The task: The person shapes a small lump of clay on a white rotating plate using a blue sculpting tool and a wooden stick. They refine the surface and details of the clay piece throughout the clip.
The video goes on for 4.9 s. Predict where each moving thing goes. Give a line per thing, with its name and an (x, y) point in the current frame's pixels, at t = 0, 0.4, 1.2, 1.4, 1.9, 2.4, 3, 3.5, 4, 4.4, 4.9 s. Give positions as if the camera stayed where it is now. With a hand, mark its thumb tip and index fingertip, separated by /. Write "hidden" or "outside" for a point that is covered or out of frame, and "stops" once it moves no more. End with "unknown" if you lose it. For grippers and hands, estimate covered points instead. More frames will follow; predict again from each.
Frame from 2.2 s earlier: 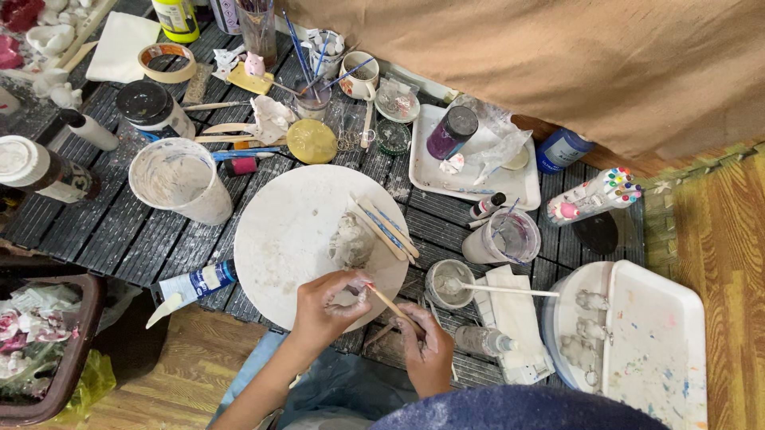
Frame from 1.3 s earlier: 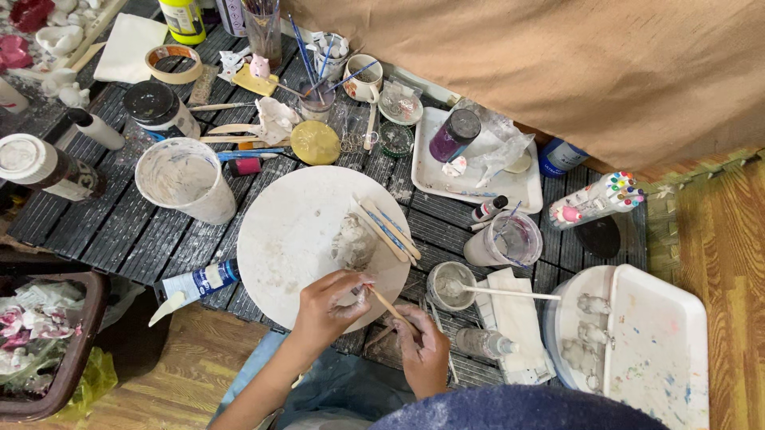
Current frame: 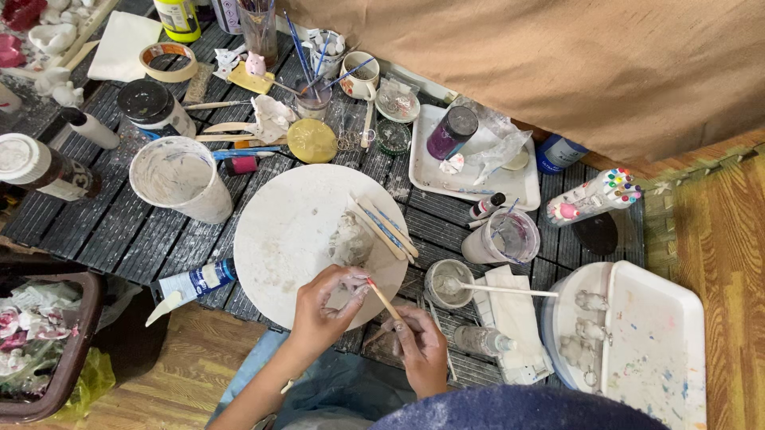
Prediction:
wooden sculpting stick with red tip: (387, 305) (387, 311) (374, 353) (371, 374) (367, 381) (360, 382) stops
left hand: (362, 295)/(363, 274) (366, 295)/(365, 278) (349, 356)/(352, 342) (345, 379)/(344, 369) (346, 388)/(343, 378) (340, 381)/(333, 376) (340, 372)/(337, 363) (337, 375)/(333, 370) (340, 376)/(337, 365) (337, 374)/(332, 368) (334, 378)/(334, 369)
right hand: (399, 322)/(395, 310) (402, 322)/(388, 316) (391, 366)/(384, 353) (387, 381)/(381, 371) (381, 385)/(374, 376) (376, 388)/(369, 380) (376, 382)/(369, 377) (377, 381)/(367, 379) (378, 378)/(370, 376) (373, 381)/(368, 377) (380, 377)/(361, 378)

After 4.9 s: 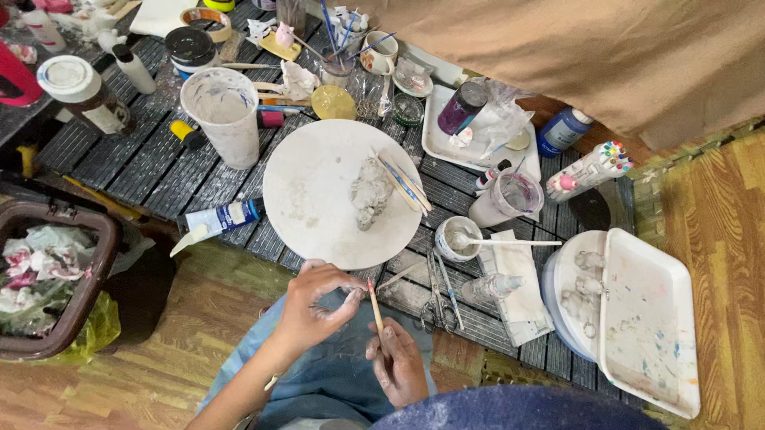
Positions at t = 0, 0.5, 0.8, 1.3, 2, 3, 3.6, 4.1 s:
left hand: (359, 298)/(361, 287) (359, 303)/(360, 286) (357, 295)/(358, 282) (355, 296)/(361, 265) (343, 277)/(337, 269) (358, 303)/(361, 287) (348, 293)/(350, 283) (353, 307)/(351, 288)
right hand: (389, 328)/(371, 330) (385, 328)/(371, 329) (385, 328)/(369, 329) (385, 324)/(372, 323) (383, 330)/(376, 323) (385, 331)/(383, 319) stops

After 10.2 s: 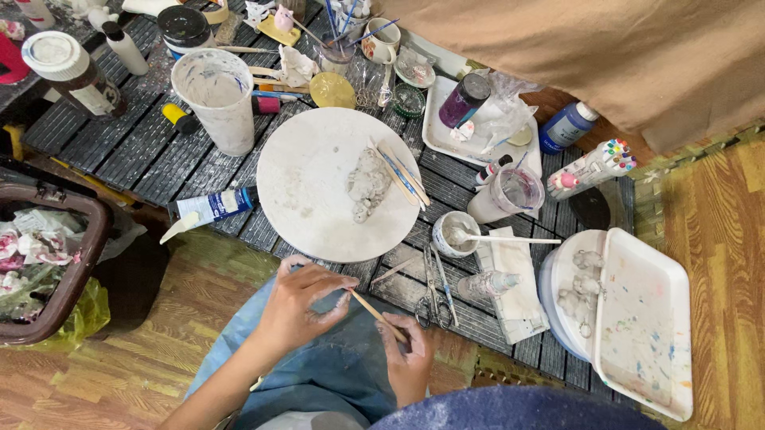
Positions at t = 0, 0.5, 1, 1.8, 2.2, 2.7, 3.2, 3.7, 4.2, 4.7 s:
left hand: (347, 300)/(351, 284) (338, 294)/(343, 284) (341, 294)/(343, 280) (345, 293)/(344, 286) (351, 300)/(350, 287) (346, 302)/(343, 292) (342, 293)/(342, 289) (344, 300)/(346, 290) (341, 296)/(337, 292) (339, 299)/(339, 294)

